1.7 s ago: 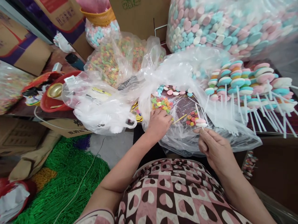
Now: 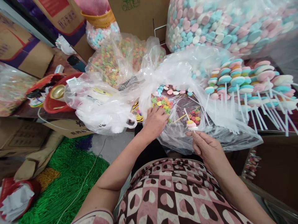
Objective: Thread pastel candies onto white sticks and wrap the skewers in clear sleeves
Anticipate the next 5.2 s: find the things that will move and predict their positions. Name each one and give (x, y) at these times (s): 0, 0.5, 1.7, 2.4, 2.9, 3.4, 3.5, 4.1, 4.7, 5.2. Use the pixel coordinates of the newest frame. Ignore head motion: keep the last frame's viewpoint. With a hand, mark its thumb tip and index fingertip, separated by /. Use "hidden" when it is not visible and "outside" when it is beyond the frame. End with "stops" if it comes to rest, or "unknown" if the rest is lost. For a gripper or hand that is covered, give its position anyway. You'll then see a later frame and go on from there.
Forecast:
white candy skewer stick: (191, 125) (186, 130) (201, 123) (201, 122) (200, 124) (208, 113) (210, 113) (206, 114) (192, 129) (194, 129)
pink and white macaron candy: (192, 126) (186, 130) (202, 125) (201, 124) (201, 125) (208, 113) (210, 114) (206, 115) (194, 132) (196, 131)
white and pink macaron candy: hidden hidden hidden hidden hidden (196, 121) (196, 122) (190, 121) (181, 112) (183, 115)
small yellow-orange gummy candy: hidden (176, 113) (200, 120) (201, 119) (200, 120) (208, 107) (209, 108) (206, 109) (190, 127) (192, 126)
left hand: (168, 119)/(167, 121) (179, 113)/(174, 113) (172, 88)/(172, 89) (172, 93)/(172, 93) (175, 90)/(175, 90) (200, 116)/(192, 117) (198, 117)/(193, 119) (196, 120)/(189, 118) (183, 113)/(179, 111) (186, 117)/(183, 114)
right hand: (193, 133)/(187, 135) (187, 136)/(181, 140) (199, 129)/(193, 133) (200, 129)/(193, 133) (199, 130)/(193, 134) (200, 120)/(197, 117) (199, 121)/(198, 119) (202, 123)/(197, 125) (195, 140)/(189, 142) (196, 136)/(189, 140)

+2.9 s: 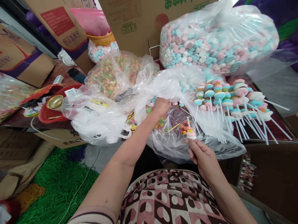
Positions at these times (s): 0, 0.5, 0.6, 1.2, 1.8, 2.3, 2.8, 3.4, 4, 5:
white candy skewer stick: (191, 134) (197, 124) (198, 125) (195, 125) (184, 139) (185, 139) (186, 132) (193, 130) (182, 134) (191, 131)
pink and white macaron candy: (191, 136) (197, 124) (198, 125) (195, 126) (186, 142) (187, 141) (187, 135) (195, 136) (184, 139) (192, 136)
white and pink macaron candy: hidden (186, 131) (186, 133) (181, 132) (173, 123) (175, 126) (183, 128) (192, 127) (179, 130) (190, 127)
small yellow-orange gummy candy: (190, 131) (196, 118) (197, 120) (194, 121) (182, 137) (183, 136) (186, 132) (194, 132) (182, 135) (191, 132)
small green gummy candy: hidden hidden hidden hidden hidden hidden hidden hidden (170, 121) (189, 123)
left hand: (168, 102)/(168, 101) (189, 128)/(183, 128) (187, 128)/(183, 129) (186, 131)/(180, 129) (174, 124)/(171, 122) (177, 128)/(175, 125) (180, 133)/(184, 125) (160, 119)/(160, 119) (172, 121)/(170, 120) (167, 124)/(166, 123)
right hand: (190, 140)/(185, 144) (190, 131)/(188, 127) (189, 132)/(188, 130) (191, 133)/(188, 135) (186, 150)/(181, 152) (187, 146)/(182, 150) (185, 139)/(185, 147) (192, 140)/(189, 143) (183, 144)/(178, 146) (190, 140)/(187, 144)

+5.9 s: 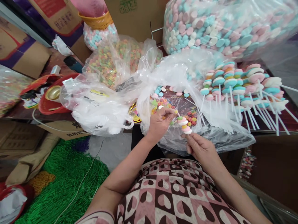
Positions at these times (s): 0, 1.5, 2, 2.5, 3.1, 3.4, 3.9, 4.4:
white candy skewer stick: (184, 125) (194, 122) (192, 122) (191, 123) (186, 123) (187, 124) (189, 124) (184, 119)
pink and white macaron candy: (187, 130) (197, 128) (195, 129) (194, 129) (190, 130) (191, 131) (194, 131) (187, 126)
white and pink macaron candy: (183, 121) (193, 120) (191, 121) (190, 121) (184, 121) (185, 121) (187, 122) (182, 118)
blue and white macaron candy: hidden hidden hidden hidden (175, 107) (177, 109) (180, 113) (178, 108)
small yellow-orange gummy candy: (184, 126) (194, 124) (192, 125) (192, 125) (187, 125) (188, 126) (190, 126) hidden
small green gummy candy: (180, 118) (190, 115) (188, 116) (187, 116) (181, 116) (181, 117) (184, 118) hidden
left hand: (178, 113)/(175, 113) (166, 85)/(165, 76) unknown
right hand: (186, 136)/(181, 139) (193, 132)/(190, 136) (192, 133)/(188, 137) (192, 134)/(187, 136) (190, 135)/(183, 136) (190, 136)/(184, 137) (194, 136)/(187, 139) (188, 130)/(180, 136)

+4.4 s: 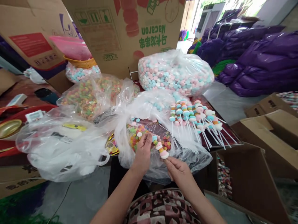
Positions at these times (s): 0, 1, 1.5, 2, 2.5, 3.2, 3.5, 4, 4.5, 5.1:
white candy skewer stick: (160, 147) (155, 149) (194, 116) hidden hidden hidden hidden hidden hidden hidden
white candy skewer stick: hidden hidden hidden (163, 134) (164, 136) (158, 141) (148, 151) (156, 158) (162, 163) (160, 153)
pink and white macaron candy: (164, 154) (156, 153) hidden hidden hidden hidden hidden hidden hidden hidden
left hand: (152, 133)/(154, 135) (149, 130)/(153, 133) (144, 136)/(145, 133) (154, 142)/(155, 139) (155, 144)/(157, 141) (156, 144)/(159, 139) (154, 142)/(156, 135) (152, 140)/(152, 137) (171, 167)/(169, 165) (170, 166)/(171, 173)
right hand: (164, 158)/(160, 165) (159, 162)/(157, 170) (190, 121)/(191, 122) (176, 145)/(175, 142) (178, 145)/(178, 147) (173, 146)/(175, 147) (171, 160)/(172, 163) (173, 163)/(174, 165) (181, 144)/(180, 145) (163, 154)/(159, 150)

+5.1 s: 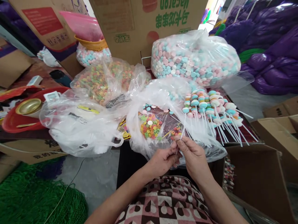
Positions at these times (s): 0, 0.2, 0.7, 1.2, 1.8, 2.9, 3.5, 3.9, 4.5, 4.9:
white candy skewer stick: (181, 138) (182, 138) (181, 140) (180, 141) (190, 145) (195, 154) (182, 138) (180, 137) (177, 141) (177, 152)
pink and white macaron candy: hidden hidden hidden hidden hidden hidden (159, 117) (165, 128) (168, 130) (167, 130)
right hand: (177, 141)/(172, 138) (177, 141)/(172, 138) (176, 141)/(173, 137) (176, 140)/(174, 137) (188, 134)/(185, 129) (187, 143)/(182, 139) (173, 133)/(171, 131) (171, 131)/(170, 131) (174, 136)/(168, 132) (176, 143)/(171, 148)

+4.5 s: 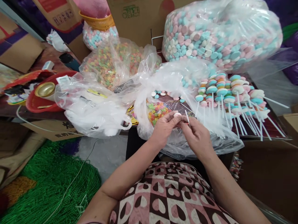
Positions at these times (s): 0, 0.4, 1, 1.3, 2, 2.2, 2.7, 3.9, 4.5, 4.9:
white candy skewer stick: (190, 126) (191, 138) (191, 141) (183, 131) (193, 124) (195, 124) (193, 126) (179, 128) (185, 128) (177, 130)
pink and white macaron candy: (177, 116) (177, 117) (182, 121) (174, 114) (193, 124) (195, 124) (193, 127) (179, 129) (186, 129) (177, 131)
small orange gummy candy: hidden hidden hidden hidden hidden hidden hidden (174, 116) (184, 124) (175, 126)
left hand: (182, 115)/(180, 112) (182, 116)/(177, 112) (184, 123)/(182, 118) (178, 117)/(177, 113) (176, 102)/(178, 103) (178, 96)/(176, 96) (168, 105)/(170, 101) (178, 117)/(176, 118) (164, 116)/(164, 116) (172, 114)/(168, 114)
right hand: (184, 123)/(177, 120) (186, 130)/(180, 135) (184, 133)/(188, 145) (182, 135)/(177, 139) (193, 127)/(188, 133) (194, 128)/(188, 133) (192, 130)/(187, 135) (179, 133)/(174, 138) (184, 133)/(179, 137) (176, 135)/(172, 141)

